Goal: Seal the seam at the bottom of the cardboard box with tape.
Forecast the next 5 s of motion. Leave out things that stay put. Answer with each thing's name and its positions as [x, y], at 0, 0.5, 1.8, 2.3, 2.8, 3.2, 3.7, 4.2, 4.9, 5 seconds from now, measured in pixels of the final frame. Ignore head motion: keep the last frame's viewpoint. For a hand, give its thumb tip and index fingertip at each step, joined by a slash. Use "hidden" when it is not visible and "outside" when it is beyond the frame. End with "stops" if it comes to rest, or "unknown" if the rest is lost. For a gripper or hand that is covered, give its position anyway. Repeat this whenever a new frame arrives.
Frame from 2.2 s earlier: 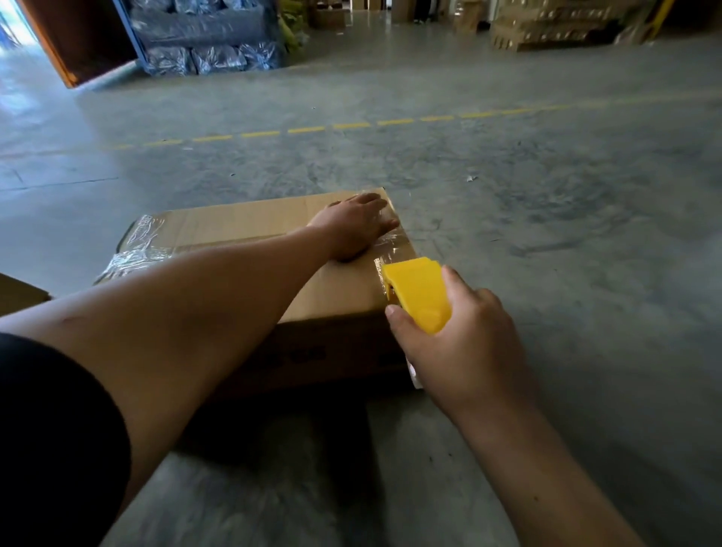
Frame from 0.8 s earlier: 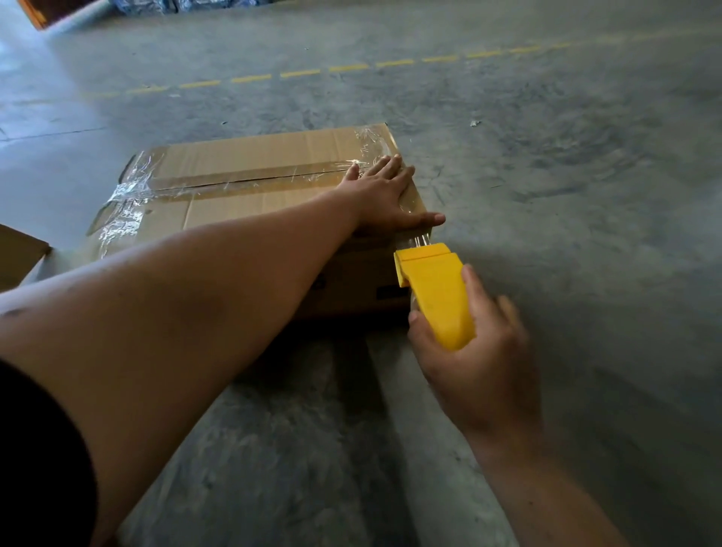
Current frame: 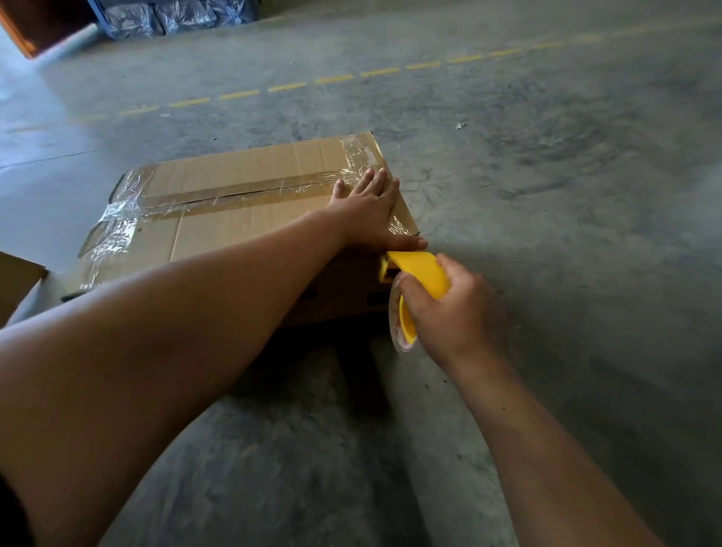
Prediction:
brown cardboard box with blue and yellow print: [257, 229] [255, 230] [276, 233] stops
yellow tape dispenser: [415, 288] [422, 310] [333, 215] [235, 232] [130, 210] [78, 160] [60, 163] [55, 165] [72, 181] [78, 182]
left hand: [427, 243]/[394, 174] [421, 256]/[398, 178] [317, 188]/[318, 203] [240, 217]/[243, 225] [169, 167]/[173, 174] [148, 138]/[153, 145] [153, 151]/[157, 153] [159, 163]/[163, 165] [108, 178]/[136, 185] [113, 195]/[152, 204]
right hand: [406, 268]/[432, 249] [416, 291]/[439, 285] [312, 228]/[354, 166] [206, 254]/[261, 182] [81, 225]/[155, 155] [31, 161]/[103, 124] [10, 160]/[89, 131] [3, 161]/[84, 132] [21, 175]/[89, 157] [32, 173]/[98, 153]

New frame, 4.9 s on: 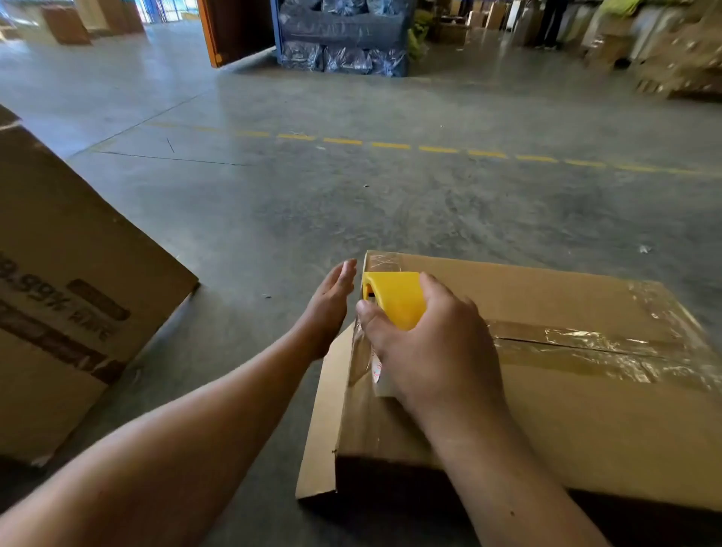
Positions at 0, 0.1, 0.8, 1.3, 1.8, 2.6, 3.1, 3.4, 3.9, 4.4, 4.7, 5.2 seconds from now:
brown cardboard box with blue and yellow print: [525, 383] [532, 389] [663, 438] [679, 459] [621, 468] [612, 460] [629, 466] [638, 474] [634, 463] [635, 462] [629, 454] [632, 454]
yellow tape dispenser: [395, 307] [420, 329] outside outside outside outside outside outside outside outside hidden hidden
left hand: [356, 259]/[366, 265] [360, 284]/[382, 296] [479, 366]/[467, 353] [469, 343]/[455, 318] [489, 379]/[477, 349] [505, 379]/[475, 351] [512, 387]/[479, 350] [545, 420]/[511, 370] [561, 450]/[515, 376] [572, 491]/[523, 410] [578, 484]/[526, 396] [598, 527]/[529, 446]
right hand: [358, 295]/[407, 272] [370, 295]/[419, 270] [557, 434]/[589, 387] [550, 497]/[590, 411] [529, 515]/[567, 440] outside/[619, 499] outside outside outside outside outside outside

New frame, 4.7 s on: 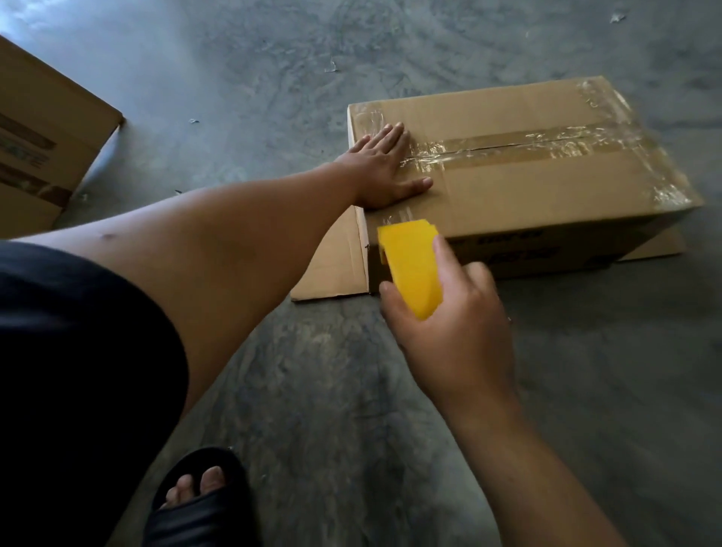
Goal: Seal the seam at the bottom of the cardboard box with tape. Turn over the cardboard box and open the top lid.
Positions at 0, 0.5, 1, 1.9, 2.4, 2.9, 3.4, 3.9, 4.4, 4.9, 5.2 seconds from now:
brown cardboard box with blue and yellow print: [508, 183] [508, 179] [507, 176] [504, 179] [484, 179] [445, 173] [445, 173] [445, 173] [442, 190] [419, 228] [419, 230]
yellow tape dispenser: [412, 267] [405, 293] [405, 307] [427, 334] [484, 305] [695, 290] outside outside stops
left hand: [430, 181]/[405, 131] [438, 205]/[403, 171] [443, 216]/[406, 151] [441, 221]/[417, 170] [430, 242]/[405, 165] [541, 223]/[535, 158] [631, 219]/[623, 165] [630, 209]/[612, 167] [361, 161]/[334, 131] [334, 143]/[307, 124] [355, 149]/[337, 112]
right hand: [386, 281]/[442, 225] [379, 306]/[436, 250] [382, 320]/[436, 270] [411, 340]/[447, 310] [461, 309]/[503, 277] [653, 306]/[716, 278] [691, 294]/outside [675, 202]/[683, 195] [555, 164]/[592, 132] [553, 178]/[577, 166] [515, 174]/[549, 146]

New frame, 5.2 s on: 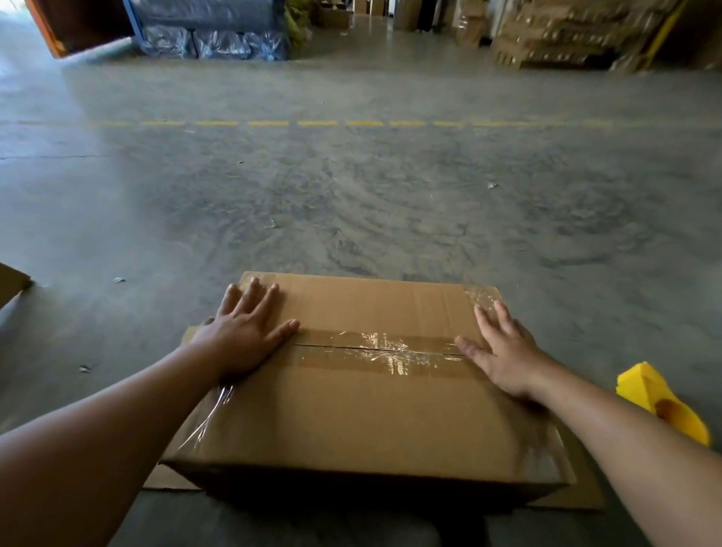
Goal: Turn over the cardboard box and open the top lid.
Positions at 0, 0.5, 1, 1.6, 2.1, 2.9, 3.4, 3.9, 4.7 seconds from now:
brown cardboard box with blue and yellow print: [370, 386] [375, 389] [377, 317] [378, 331] [380, 324] [377, 290] [370, 324] [377, 328] [368, 320]
left hand: [297, 321]/[277, 281] [293, 298]/[265, 263] [261, 290]/[232, 183] [246, 355]/[219, 270] [258, 263]/[238, 225] [254, 325]/[204, 212] [267, 447]/[208, 368] [275, 486]/[215, 401] [275, 485]/[226, 386]
right hand: [456, 337]/[476, 303] [449, 309]/[476, 278] [502, 287]/[529, 211] [501, 360]/[533, 299] [509, 278]/[525, 237] [479, 326]/[527, 231] [455, 431]/[511, 355] [450, 446]/[491, 379] [452, 433]/[490, 366]

